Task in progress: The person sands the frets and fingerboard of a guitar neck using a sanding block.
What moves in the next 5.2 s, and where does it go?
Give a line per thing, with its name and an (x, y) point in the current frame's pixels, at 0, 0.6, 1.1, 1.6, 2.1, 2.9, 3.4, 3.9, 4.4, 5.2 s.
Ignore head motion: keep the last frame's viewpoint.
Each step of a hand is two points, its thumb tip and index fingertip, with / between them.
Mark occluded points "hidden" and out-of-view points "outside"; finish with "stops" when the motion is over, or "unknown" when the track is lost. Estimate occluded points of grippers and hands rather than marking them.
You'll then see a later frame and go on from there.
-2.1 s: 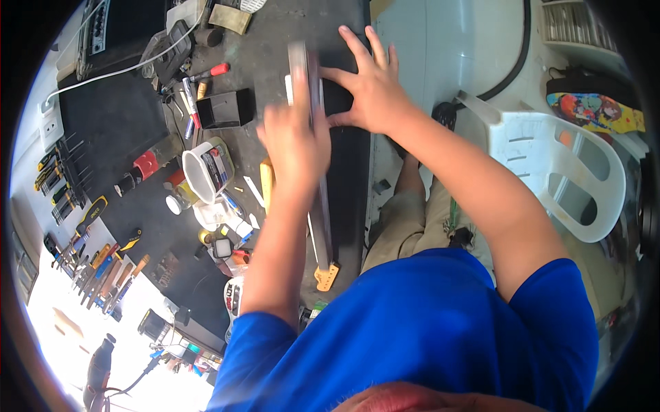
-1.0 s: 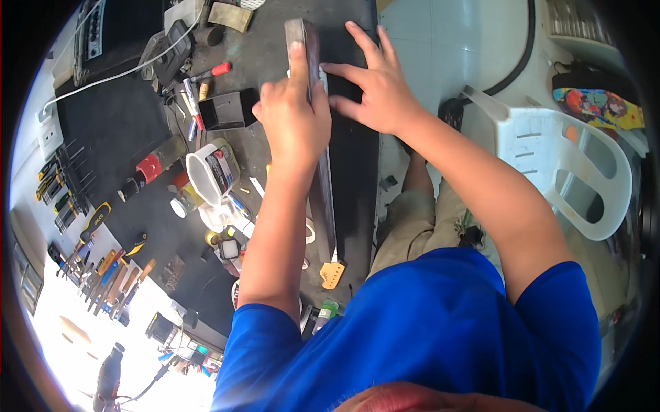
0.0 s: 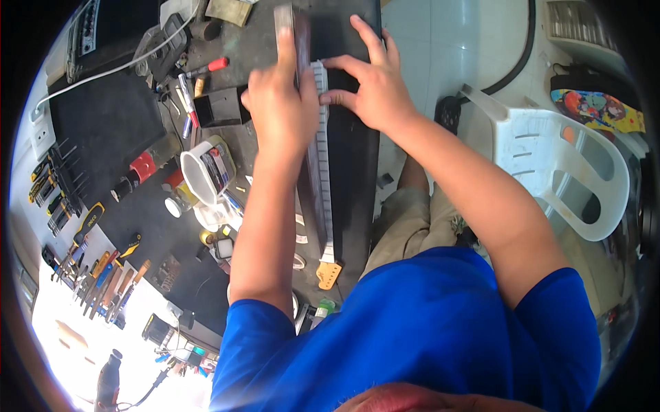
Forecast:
long metal sanding beam: (304, 134) (313, 191) (303, 166) (300, 128) (309, 142) (316, 128) (321, 191) (325, 200) (320, 139) (316, 134)
left hand: (309, 88)/(289, 42) (312, 135)/(291, 96) (301, 113)/(278, 73) (301, 75)/(278, 35) (314, 101)/(291, 57) (321, 90)/(299, 45) (332, 188)/(318, 153) (336, 200)/(328, 169) (333, 112)/(323, 65) (320, 124)/(309, 75)

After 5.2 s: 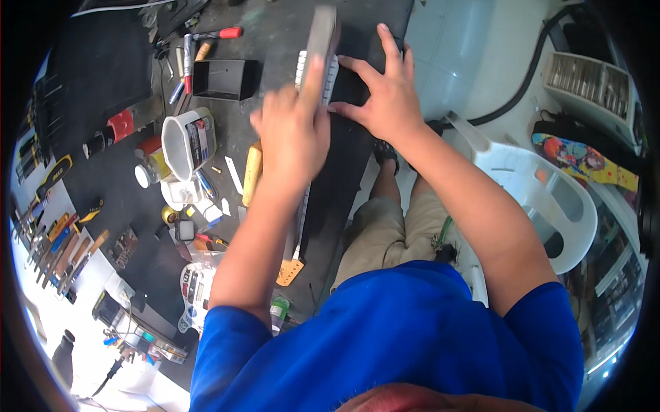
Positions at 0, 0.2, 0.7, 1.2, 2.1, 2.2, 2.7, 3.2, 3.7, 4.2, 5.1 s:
long metal sanding beam: (307, 129) (302, 168) (296, 184) (290, 144) (287, 158) (285, 156) (290, 152) (284, 161) (354, 58) (414, 121) (284, 146)
left hand: (312, 120)/(316, 67) (310, 157)/(307, 110) (304, 164)/(299, 123) (300, 122)/(294, 74) (294, 143)/(281, 96) (294, 142)/(278, 96) (297, 138)/(289, 90) (296, 141)/(277, 95) (228, 240)/(171, 194) (277, 23)/(293, 19) (294, 134)/(264, 90)
right hand: (333, 104)/(340, 59) (338, 99)/(348, 62) (331, 88)/(346, 60) (326, 89)/(341, 60) (329, 87)/(346, 62) (328, 87)/(344, 60) (317, 66)/(299, 43) (306, 69)/(303, 53) (492, 22)/outside (525, 254)/(530, 229) (348, 130)/(325, 94)

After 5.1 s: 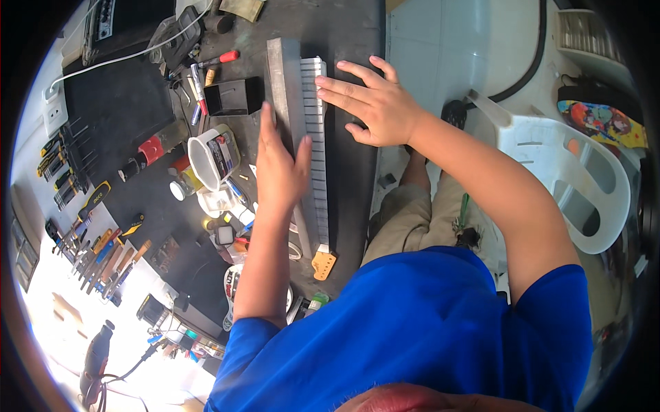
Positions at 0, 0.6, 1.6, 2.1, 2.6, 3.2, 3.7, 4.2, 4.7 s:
long metal sanding beam: (294, 149) (286, 127) (302, 180) (302, 172) (290, 137) (315, 177) (304, 144) (303, 139) (296, 126)
left hand: (302, 137)/(265, 103) (288, 74)/(259, 39) (301, 125)/(273, 90) (304, 117)/(277, 81) (298, 81)/(270, 45) (308, 122)/(282, 90) (307, 92)/(277, 58) (309, 89)/(280, 55) (307, 71)/(280, 39)
right hand: (353, 125)/(321, 96) (349, 126)/(314, 98) (352, 124)/(318, 96) (350, 128)/(317, 100) (345, 128)/(311, 99) (351, 129)/(320, 96) (334, 85)/(322, 43) (325, 99)/(315, 56) (324, 100)/(315, 57)

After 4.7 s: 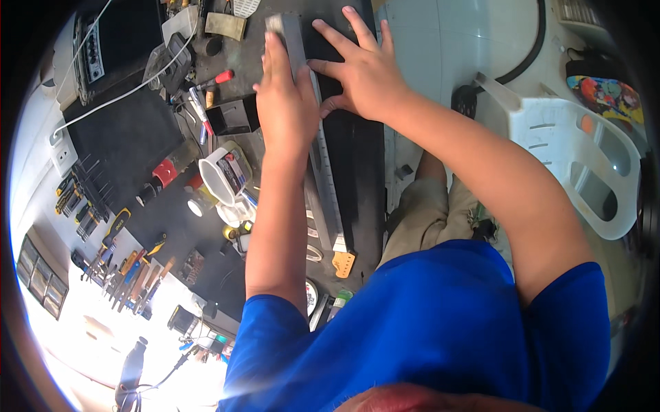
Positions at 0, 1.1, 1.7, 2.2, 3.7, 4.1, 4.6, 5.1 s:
long metal sanding beam: (304, 136) (300, 140) (305, 160) (311, 187) (292, 122) (294, 129) (301, 139) (326, 177)
left hand: (309, 80)/(277, 50) (296, 87)/(260, 56) (303, 117)/(270, 86) (303, 137)/(273, 107) (289, 78)/(254, 48) (288, 77)/(254, 46) (302, 97)/(269, 67) (320, 127)/(290, 94)

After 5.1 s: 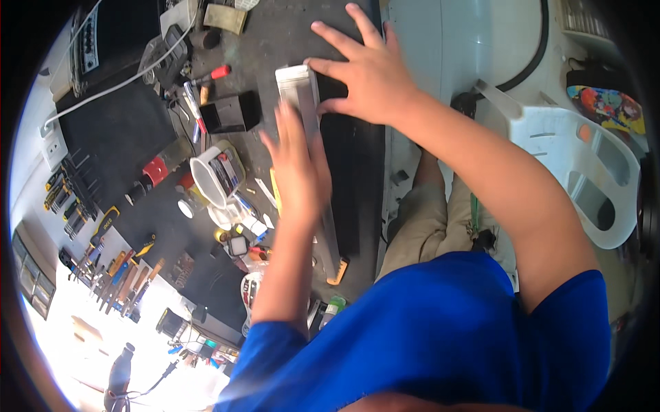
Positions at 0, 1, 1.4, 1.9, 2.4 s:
long metal sanding beam: (317, 185) (307, 186) (317, 201) (320, 181) (314, 158)
left hand: (310, 132)/(278, 96) (306, 135)/(270, 102) (329, 175)/(286, 148) (332, 173)/(292, 136) (320, 139)/(274, 100)
right hand: (325, 105)/(310, 63) (339, 96)/(311, 61) (444, 91)/(420, 62) (558, 80)/(560, 69) (546, 91)/(550, 84)

